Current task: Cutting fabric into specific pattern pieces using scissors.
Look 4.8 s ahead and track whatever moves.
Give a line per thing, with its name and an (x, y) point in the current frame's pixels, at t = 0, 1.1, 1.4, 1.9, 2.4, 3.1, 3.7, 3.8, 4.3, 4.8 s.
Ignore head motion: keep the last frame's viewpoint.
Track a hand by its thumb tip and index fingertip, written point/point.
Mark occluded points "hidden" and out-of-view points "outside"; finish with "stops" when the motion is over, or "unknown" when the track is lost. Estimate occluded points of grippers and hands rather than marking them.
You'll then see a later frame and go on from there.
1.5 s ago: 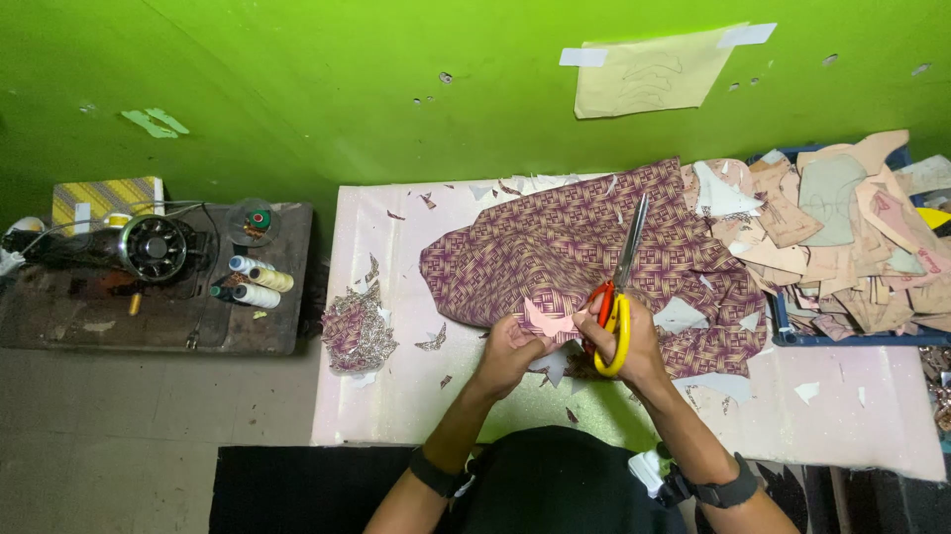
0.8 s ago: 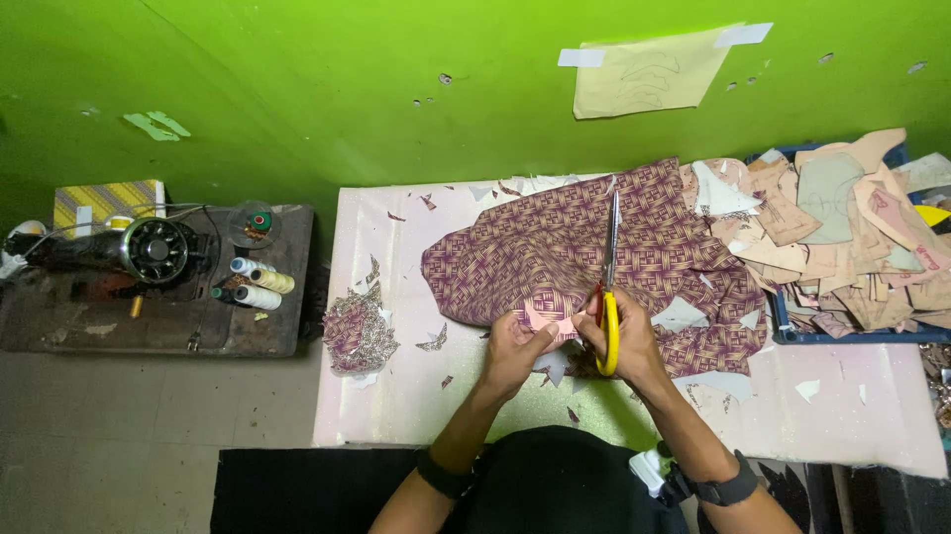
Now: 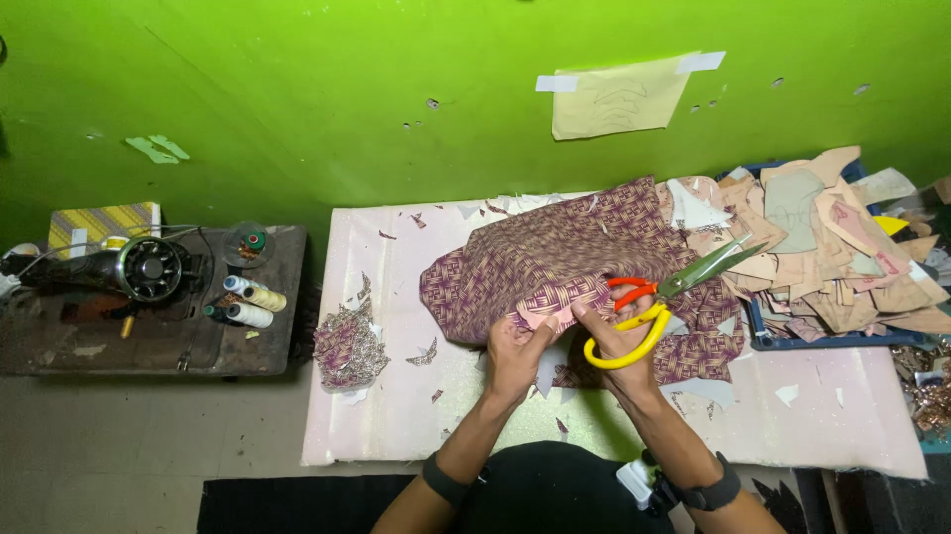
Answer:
scissors with yellow and red handles: (658, 295) (654, 297) (656, 337) (589, 383) (580, 378) (602, 415) (598, 390) (601, 388) (594, 416) (588, 380)
pink paper pattern template: (553, 319) (550, 320) (539, 307) (536, 297) (531, 318) (548, 326) (542, 330) (542, 331) (548, 327) (556, 336)
purple patterned fabric: (582, 273) (583, 270) (582, 264) (592, 263) (587, 270) (593, 280) (596, 280) stops
left hand: (553, 320)/(561, 318) (551, 323)/(540, 301) (546, 307)/(534, 286) (539, 295)/(530, 276) (542, 319)/(536, 295) (555, 326)/(548, 305) (548, 330)/(540, 309) (549, 331)/(543, 308) (554, 328)/(545, 308) (558, 338)/(551, 321)
right hand: (579, 311)/(615, 295) (581, 311)/(617, 302) (630, 349)/(634, 359) (601, 394)/(582, 422) (592, 389)/(565, 410) (602, 445)/(597, 448) (599, 403)/(580, 420) (604, 401)/(585, 422) (593, 441)/(592, 460) (596, 393)/(568, 409)

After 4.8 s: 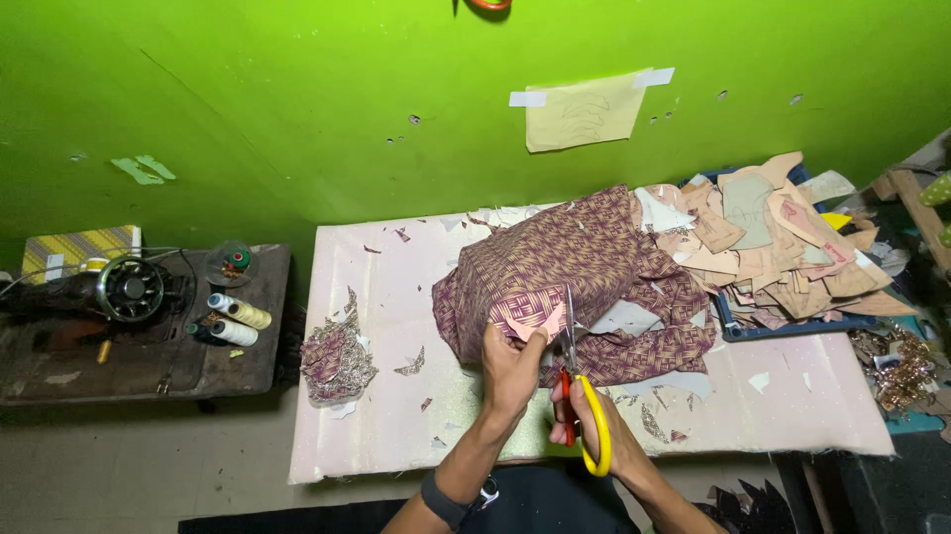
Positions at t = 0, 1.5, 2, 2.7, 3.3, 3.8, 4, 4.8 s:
scissors with yellow and red handles: (572, 371) (590, 375) (590, 376) (583, 360) (591, 363) (593, 365) (590, 364) (585, 361)
pink paper pattern template: (539, 328) (521, 329) (512, 345) (498, 362) (505, 373) (507, 377) (507, 378) (513, 372)
purple patterned fabric: (576, 273) (568, 273) (563, 273) (551, 279) stops
left hand: (541, 330)/(533, 315) (517, 328)/(511, 307) (508, 346)/(507, 316) (496, 363)/(495, 326) (501, 375)/(514, 335) stops
right hand: (580, 381)/(555, 402) (607, 389)/(599, 420) (622, 387)/(604, 414) (630, 360)/(615, 389) (654, 374)/(628, 372) (659, 375)/(604, 366) (655, 375)/(621, 370) (645, 384)/(609, 371)

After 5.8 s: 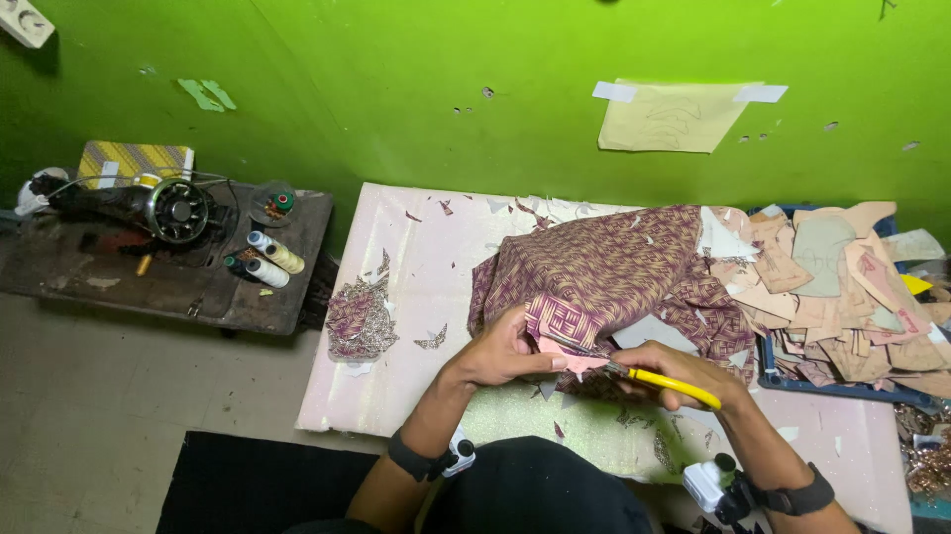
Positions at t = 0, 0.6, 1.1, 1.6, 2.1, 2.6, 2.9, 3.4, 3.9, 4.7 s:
scissors with yellow and red handles: (615, 366) (609, 369) (600, 366) (601, 385) (593, 402) (603, 414) (605, 422) (595, 422) (599, 415) (610, 406)
pink paper pattern template: (569, 359) (579, 351) (583, 341) (589, 357) (589, 378) (598, 392) (589, 399) (582, 399) (583, 398) (583, 390)
purple patterned fabric: (611, 280) (615, 277) (624, 273) (629, 277) (638, 287) (636, 289) (637, 289) (638, 290) (636, 288) (634, 283)
left hand: (561, 363)/(570, 325) (573, 359)/(576, 317) (577, 346)/(579, 309) (581, 358)/(583, 318) (586, 384)/(588, 339) (596, 396)/(596, 343) (587, 402)/(588, 354) (581, 406)/(585, 341) (583, 403)/(587, 345) (577, 395)/(583, 335)
right hand: (677, 410)/(641, 390) (663, 407)/(615, 395) (657, 401)/(602, 405) (664, 422)/(598, 428) (649, 439)/(595, 453) (648, 449)/(608, 464) (668, 454)/(607, 474) (655, 451)/(593, 471) (649, 439)/(593, 451) (661, 434)/(620, 449)

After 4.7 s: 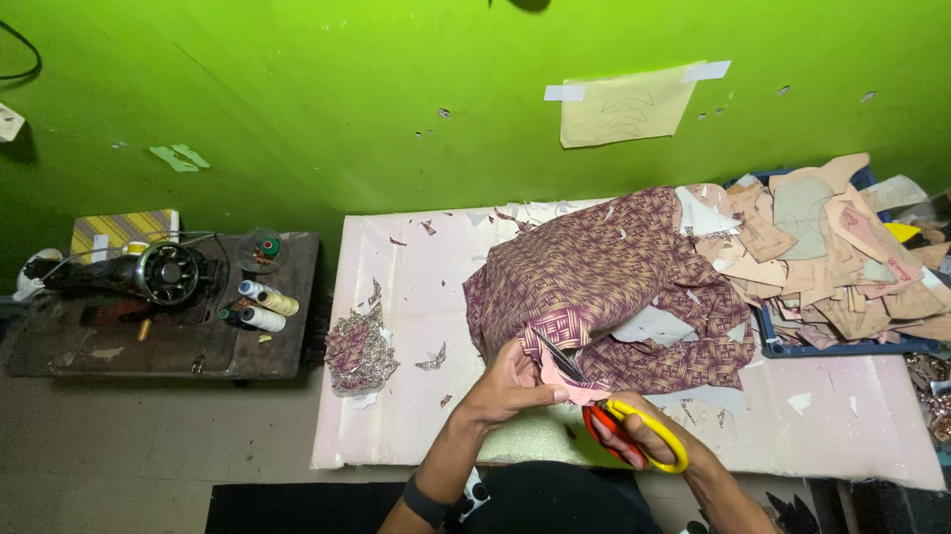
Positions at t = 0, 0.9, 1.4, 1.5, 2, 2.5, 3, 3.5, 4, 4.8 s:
scissors with yellow and red handles: (596, 400) (590, 361) (581, 355) (579, 355) (581, 366) (573, 376) (641, 371) (845, 344) outside (933, 279)
pink paper pattern template: (566, 389) (542, 377) (536, 381) (533, 382) (526, 401) (531, 414) (487, 411) (727, 347) (869, 339) (877, 329)
purple patterned fabric: (606, 274) (596, 276) (591, 277) (592, 279) (594, 285) (601, 287) (599, 297) stops
left hand: (560, 395)/(559, 334) (540, 383)/(553, 345) (538, 390)/(557, 362) (534, 390)/(557, 357) (521, 406)/(544, 370) (528, 421)/(545, 378) (486, 428)/(499, 376) (713, 357)/(698, 331) (866, 348)/(842, 335) (865, 341)/(854, 333)
right hand: (645, 421)/(615, 441) (640, 363)/(621, 392) (612, 368)/(614, 382) (634, 348)/(613, 382) (624, 376)/(614, 388) (615, 393)/(605, 405) (654, 403)/(645, 406) (778, 384)/(799, 374) (915, 339)/(950, 335) (882, 300)/(911, 288)

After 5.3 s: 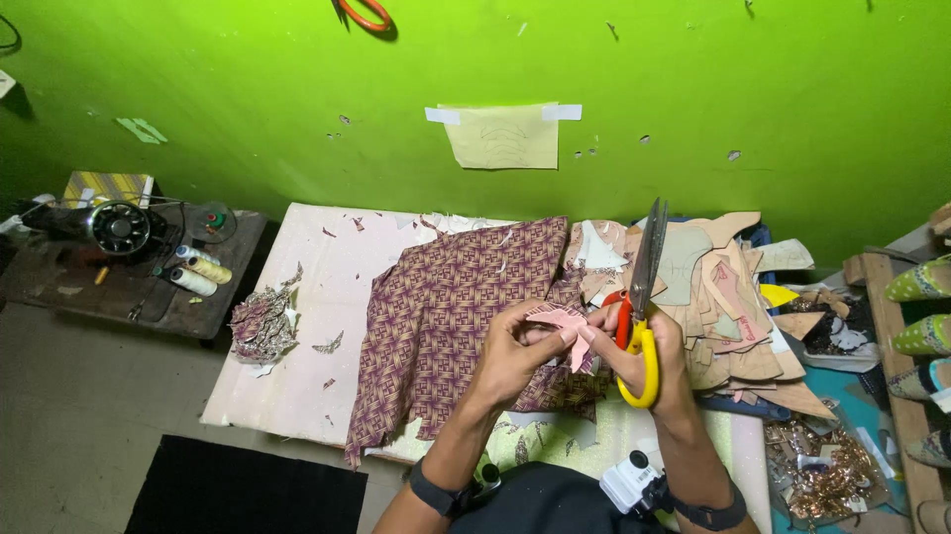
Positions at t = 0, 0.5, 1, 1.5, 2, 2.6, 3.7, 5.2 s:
scissors with yellow and red handles: (637, 309) (618, 314) (581, 366) (574, 367) (559, 364) (562, 358) (567, 355) (589, 364)
pink paper pattern template: (569, 325) (528, 300) (497, 281) (493, 278) (495, 280) (500, 282) (510, 287) (527, 305)
left hand: (568, 335)/(567, 322) (538, 313)/(531, 293) (506, 290)/(500, 278) (503, 287)/(494, 276) (502, 291)/(494, 278) (508, 293)/(499, 280) (517, 297)/(512, 288) (530, 316)/(528, 304)
right hand: (588, 334)/(608, 333) (577, 339)/(597, 340) (582, 409)/(580, 382) (580, 407)/(570, 387) (560, 405)/(555, 380) (565, 402)/(554, 378) (559, 404)/(569, 377) (579, 390)/(586, 375)

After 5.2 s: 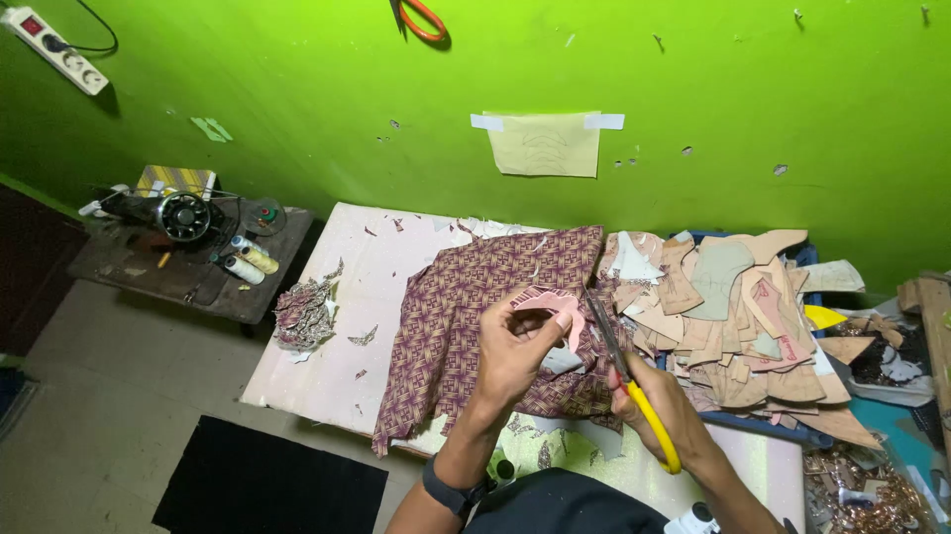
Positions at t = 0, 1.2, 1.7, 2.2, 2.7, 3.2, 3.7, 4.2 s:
scissors with yellow and red handles: (623, 371) (606, 371) (605, 366) (651, 340) (654, 345) (617, 390) stops
pink paper pattern template: (563, 307) (565, 310) (576, 313) (593, 335) (591, 335) (577, 336) stops
left hand: (566, 318)/(564, 306) (567, 321)/(565, 310) (577, 324)/(579, 314) (590, 351)/(593, 338) (588, 340)/(587, 338) (576, 340)/(573, 336) stops
right hand: (612, 395)/(618, 382) (618, 408)/(605, 402) (613, 403)/(594, 388) (606, 364)/(623, 350) (607, 352)/(627, 347) (617, 417)/(618, 413) (621, 422)/(620, 414) (618, 423)/(626, 416)

